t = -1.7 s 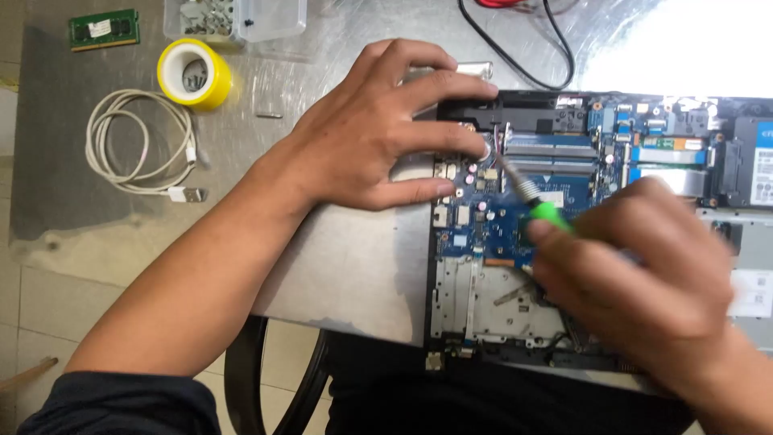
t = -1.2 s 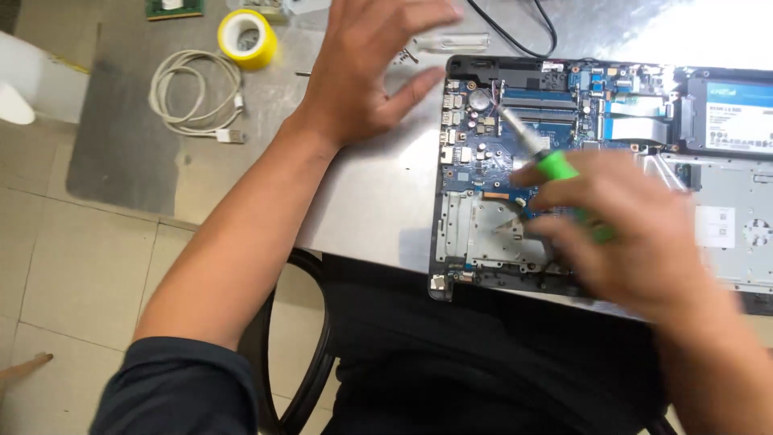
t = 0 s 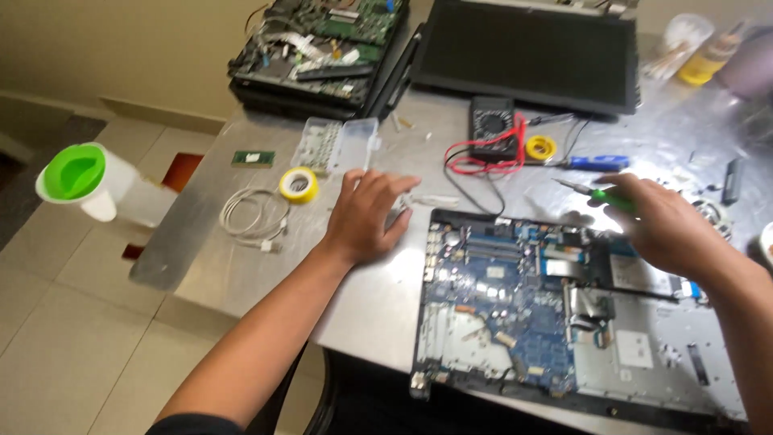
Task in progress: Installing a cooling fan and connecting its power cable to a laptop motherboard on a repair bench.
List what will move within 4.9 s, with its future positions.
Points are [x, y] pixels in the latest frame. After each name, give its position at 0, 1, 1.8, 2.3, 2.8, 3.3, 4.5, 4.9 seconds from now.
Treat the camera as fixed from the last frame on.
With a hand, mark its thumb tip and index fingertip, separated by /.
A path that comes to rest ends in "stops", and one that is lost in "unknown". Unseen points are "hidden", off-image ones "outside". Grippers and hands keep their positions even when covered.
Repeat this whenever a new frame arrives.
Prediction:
green-handled screwdriver: [601, 196] [583, 202] stops
long black plastic drive bezel: [335, 73] [336, 70] [347, 78] [360, 145] [387, 184] [375, 228] [374, 237] [374, 237]
black laptop cooling fan: hidden hidden hidden hidden [720, 210] [695, 208] [770, 226] outside
left hand: [406, 214]/[416, 183] [310, 75]/[312, 59] [325, 87]/[331, 85] [346, 155]/[346, 146] [369, 199]/[382, 178] [367, 246]/[370, 224] [627, 217]/[640, 180] [656, 225]/[644, 182]
right hand: [606, 209]/[599, 187] [589, 215]/[582, 185] [594, 233]/[585, 206] [662, 191]/[669, 156] [707, 217]/[723, 189] [676, 224]/[689, 184] outside outside

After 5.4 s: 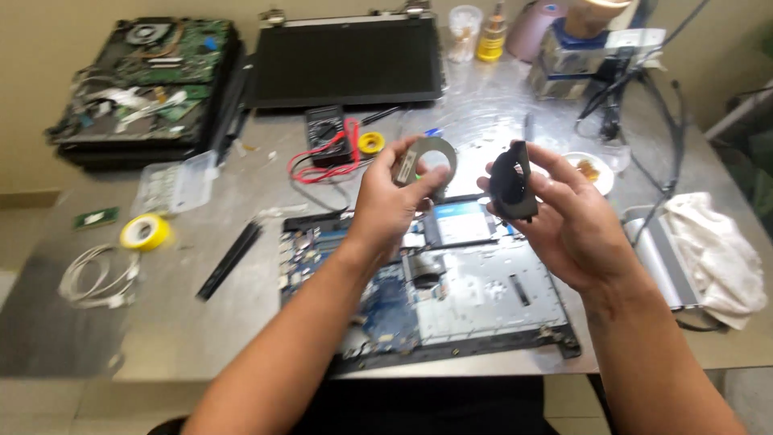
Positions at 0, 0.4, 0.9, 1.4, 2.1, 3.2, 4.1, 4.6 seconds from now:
black laptop cooling fan: [512, 181] [380, 301] [305, 356] [312, 388] [328, 413] [348, 398] [328, 414] [331, 417]
grey metal fan cover plate: [425, 163] [318, 300] [263, 347] [289, 387] [311, 416] [344, 405] [341, 416] [340, 417]
left hand: [443, 168]/[425, 139] [314, 293]/[305, 266] [247, 335]/[254, 310] [275, 337]/[302, 349] [307, 348]/[361, 351] [293, 404]/[326, 362] outside/[316, 381] outside/[318, 381]
right hand: [530, 178]/[518, 147] [384, 318]/[384, 248] [309, 391]/[321, 301] outside/[329, 355] outside/[320, 370] [371, 415]/[372, 342] outside/[347, 370] outside/[348, 361]

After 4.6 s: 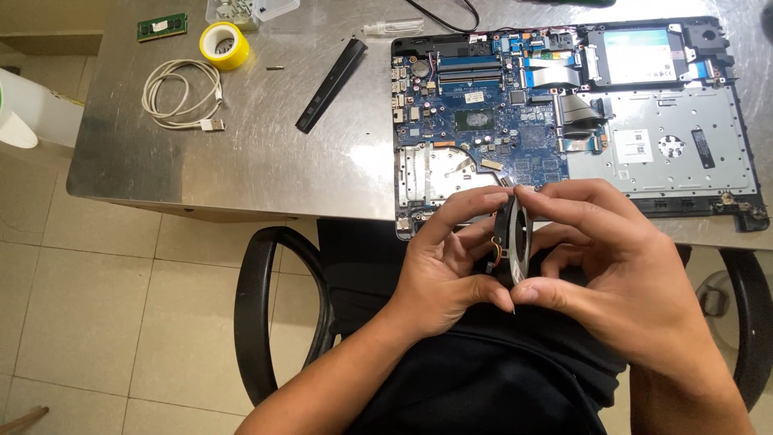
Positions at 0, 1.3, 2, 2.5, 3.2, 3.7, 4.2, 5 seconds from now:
black laptop cooling fan: [506, 245] [499, 248] [444, 236] [431, 195] [426, 164] stops
grey metal fan cover plate: [521, 245] [497, 248] [440, 236] [429, 195] [424, 162] [423, 164] stops
left hand: [511, 301]/[499, 203] [476, 256]/[469, 241] [421, 233]/[416, 209] [410, 187]/[393, 142] [417, 196]/[413, 140] [416, 201]/[416, 150] [417, 216]/[421, 156] [410, 211]/[402, 127]
right hand: [518, 296]/[522, 191] [534, 240]/[529, 215] [475, 231]/[480, 188] [463, 200]/[474, 173] [459, 179]/[475, 158] [524, 162]/[538, 139] [486, 159]/[493, 136] [464, 162]/[452, 104]

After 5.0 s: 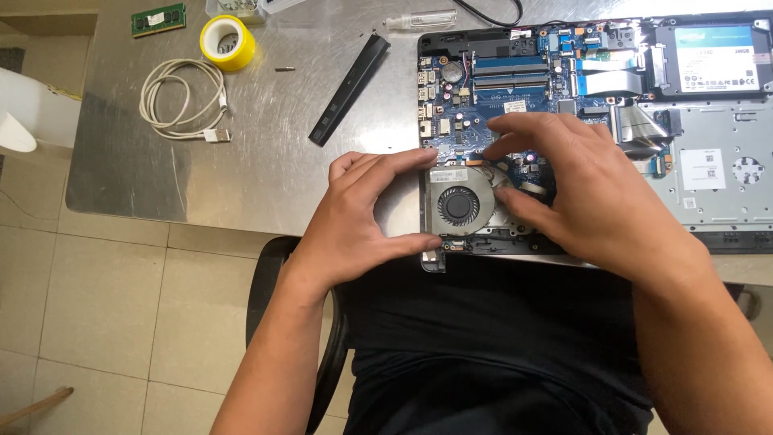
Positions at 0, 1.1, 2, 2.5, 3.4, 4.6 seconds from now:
black laptop cooling fan: [459, 202] [465, 199] [474, 198] [476, 200] stops
grey metal fan cover plate: [459, 199] [463, 197] [474, 196] [476, 198] stops
left hand: [439, 247]/[433, 153] [458, 238]/[422, 156] [453, 242]/[443, 161] [447, 241]/[446, 168] [447, 242]/[445, 156] [451, 237]/[444, 183]
right hand: [503, 193]/[492, 126] [466, 231]/[466, 176] [480, 228]/[481, 172] [539, 194]/[538, 135] [510, 168]/[512, 156] [499, 233]/[518, 238]

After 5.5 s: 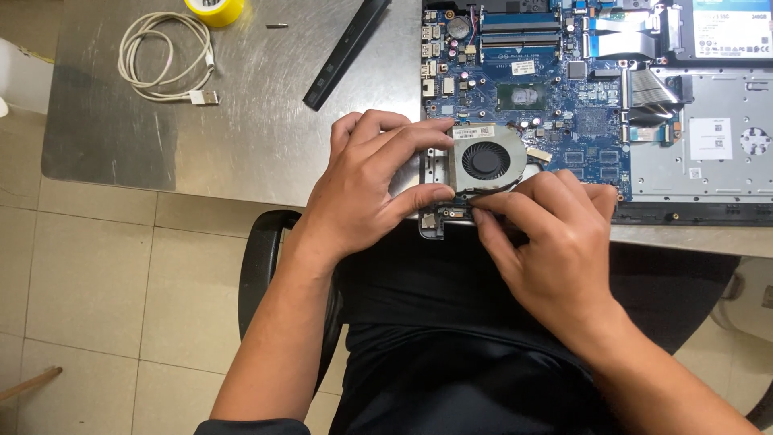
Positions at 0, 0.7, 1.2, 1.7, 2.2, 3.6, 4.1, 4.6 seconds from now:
black laptop cooling fan: [486, 158] [485, 163] [484, 166] [482, 165] [483, 164] [479, 172] [484, 172] [487, 173]
grey metal fan cover plate: [487, 156] [486, 160] [484, 163] [482, 162] [483, 163] [479, 171] [484, 171] [487, 172]
left hand: [452, 196]/[450, 144] [451, 203]/[464, 163] [448, 206]/[461, 170] [457, 202]/[462, 166] [488, 199]/[498, 129] [488, 194]/[482, 136] [493, 190]/[484, 137] [500, 187]/[495, 125]
right hand: [477, 206]/[480, 206] [481, 205]/[489, 212] [535, 186]/[555, 121] [520, 171]/[525, 133] [527, 137]/[531, 126] [518, 138]/[523, 133] [519, 135]/[530, 132] [525, 136]/[530, 134]

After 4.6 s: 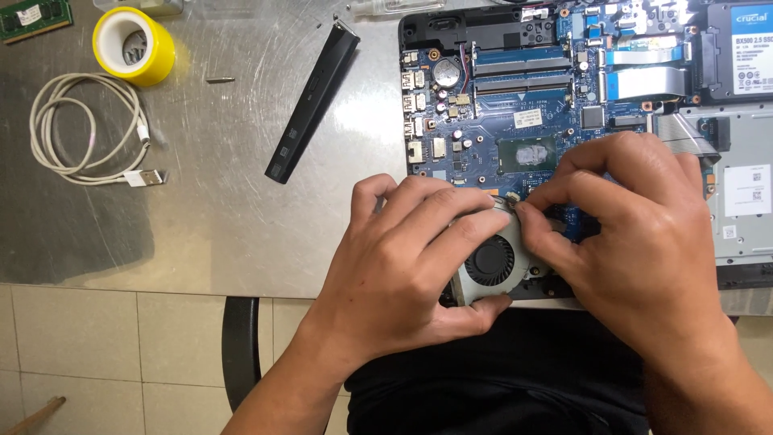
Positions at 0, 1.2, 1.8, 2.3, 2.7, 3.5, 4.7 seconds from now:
left hand: [507, 286]/[499, 216] [513, 287]/[504, 211] [511, 291]/[503, 228] [512, 293]/[503, 233] [509, 295]/[506, 235] [513, 285]/[508, 224] [515, 289]/[502, 232]

